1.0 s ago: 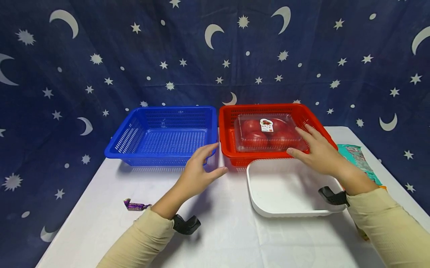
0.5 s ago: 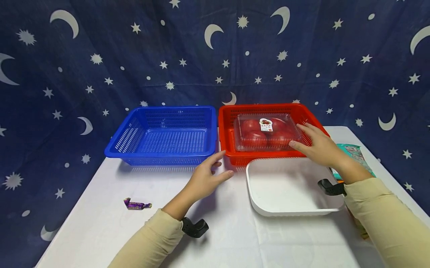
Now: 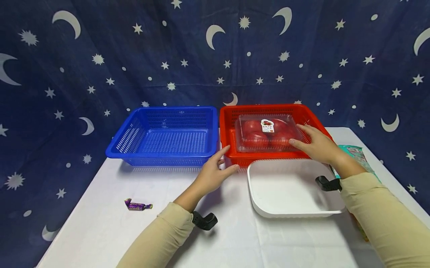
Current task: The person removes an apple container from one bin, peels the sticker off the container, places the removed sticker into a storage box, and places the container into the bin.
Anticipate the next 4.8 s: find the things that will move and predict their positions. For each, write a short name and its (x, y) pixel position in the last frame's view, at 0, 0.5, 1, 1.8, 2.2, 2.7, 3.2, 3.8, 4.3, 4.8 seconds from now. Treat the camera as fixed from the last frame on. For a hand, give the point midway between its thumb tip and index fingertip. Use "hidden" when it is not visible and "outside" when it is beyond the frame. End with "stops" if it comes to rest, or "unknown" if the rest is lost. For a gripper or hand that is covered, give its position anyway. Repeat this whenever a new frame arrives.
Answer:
clear plastic container of red apples: (269, 132) (269, 132) (269, 132) (268, 133) (267, 133) (263, 129) (262, 128) (262, 129) (262, 129) (270, 120)
white sticker with apple picture: (267, 127) (267, 127) (267, 127) (267, 126) (265, 126) (258, 122) (257, 121) (258, 121) (257, 122) (268, 112)
right hand: (296, 133) (295, 131) (293, 128) (290, 128) (288, 126) (288, 116) (287, 115) (284, 118) (287, 118) (301, 111)

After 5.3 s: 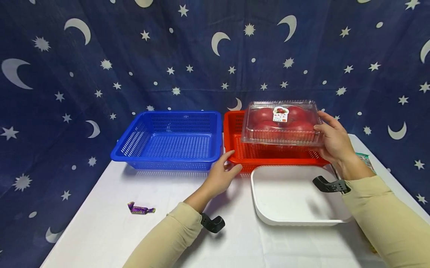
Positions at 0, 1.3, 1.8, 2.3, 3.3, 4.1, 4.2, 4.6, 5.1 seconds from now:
clear plastic container of red apples: (282, 124) (260, 149) (235, 163) (211, 177) (195, 203) (204, 202) (203, 202) (197, 199) (194, 197)
white sticker with apple picture: (280, 115) (256, 139) (233, 151) (210, 164) (194, 195) (202, 194) (201, 194) (196, 189) (193, 186)
left hand: (239, 158) (217, 149) (197, 164) (170, 181) (159, 212) (170, 209) (169, 209) (163, 204) (161, 199)
right hand: (318, 116) (305, 143) (280, 160) (254, 179) (230, 205) (237, 205) (235, 205) (228, 201) (225, 199)

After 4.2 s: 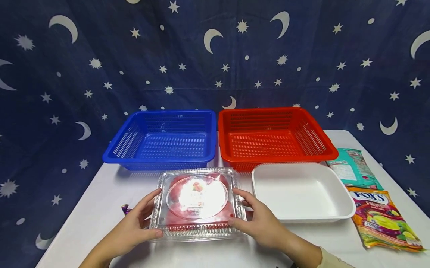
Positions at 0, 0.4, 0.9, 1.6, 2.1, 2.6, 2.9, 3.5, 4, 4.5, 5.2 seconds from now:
clear plastic container of red apples: (198, 203) (192, 200) (189, 197) stops
white sticker with apple picture: (196, 194) (191, 190) (188, 187) stops
left hand: (163, 210) (157, 206) (155, 201) (154, 199) (159, 188) (166, 190) (167, 192) stops
right hand: (231, 205) (223, 201) (220, 199) (219, 197) (222, 195) (214, 185) (201, 189) (191, 192) stops

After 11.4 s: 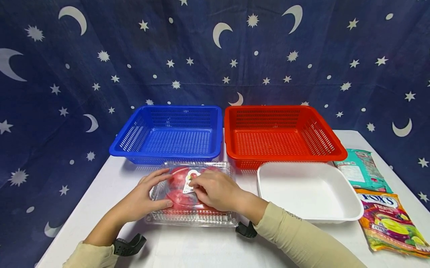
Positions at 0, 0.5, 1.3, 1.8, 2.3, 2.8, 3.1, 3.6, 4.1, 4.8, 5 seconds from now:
white sticker with apple picture: (191, 181) (192, 177) (195, 170) (209, 166) (237, 164) (263, 167) (277, 167) (283, 178) (280, 184) (284, 186) (284, 187)
right hand: (193, 189) (196, 184) (201, 180) (217, 176) (243, 174) (269, 176) (282, 177) (287, 186) (284, 191) (285, 198) (287, 200)

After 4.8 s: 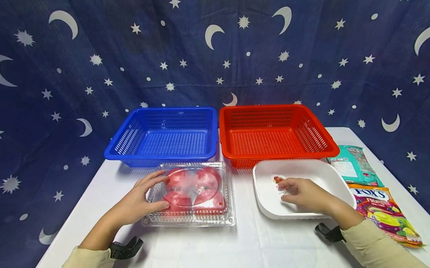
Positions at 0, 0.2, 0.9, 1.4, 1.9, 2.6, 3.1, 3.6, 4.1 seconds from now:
left hand: (170, 192) (170, 191) (170, 191) (170, 192) (170, 191) (159, 193) (157, 193) (151, 189) (130, 167)
right hand: (281, 196) (282, 197) (289, 197) (290, 196) (277, 184) (232, 190) (222, 192) (221, 191) (221, 186)

